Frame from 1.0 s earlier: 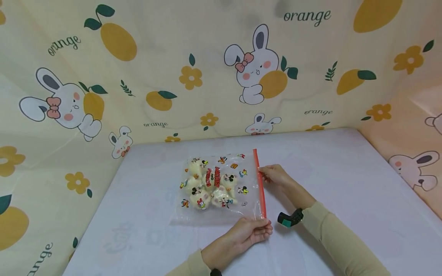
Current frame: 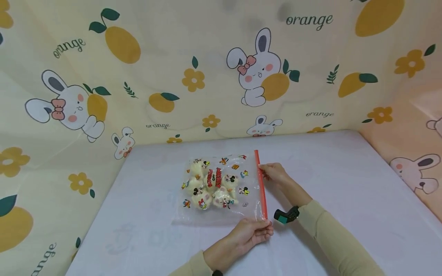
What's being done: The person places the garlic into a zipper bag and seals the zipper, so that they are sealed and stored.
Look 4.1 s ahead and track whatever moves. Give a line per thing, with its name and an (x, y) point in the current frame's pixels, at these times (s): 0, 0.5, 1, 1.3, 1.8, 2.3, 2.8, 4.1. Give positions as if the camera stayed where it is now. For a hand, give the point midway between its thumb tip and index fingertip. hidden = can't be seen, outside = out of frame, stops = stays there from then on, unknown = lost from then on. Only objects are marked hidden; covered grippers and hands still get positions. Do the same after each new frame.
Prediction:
clear cartoon-printed zipper bag of garlic with red seal: (221, 188) (221, 187) (221, 187) (222, 187) (222, 187) (223, 186) (226, 184) (232, 186)
left hand: (276, 222) (276, 222) (277, 221) (276, 222) (277, 222) (277, 221) (281, 220) (290, 223)
right hand: (262, 168) (263, 165) (263, 163) (263, 162) (262, 161) (263, 159) (266, 156) (271, 154)

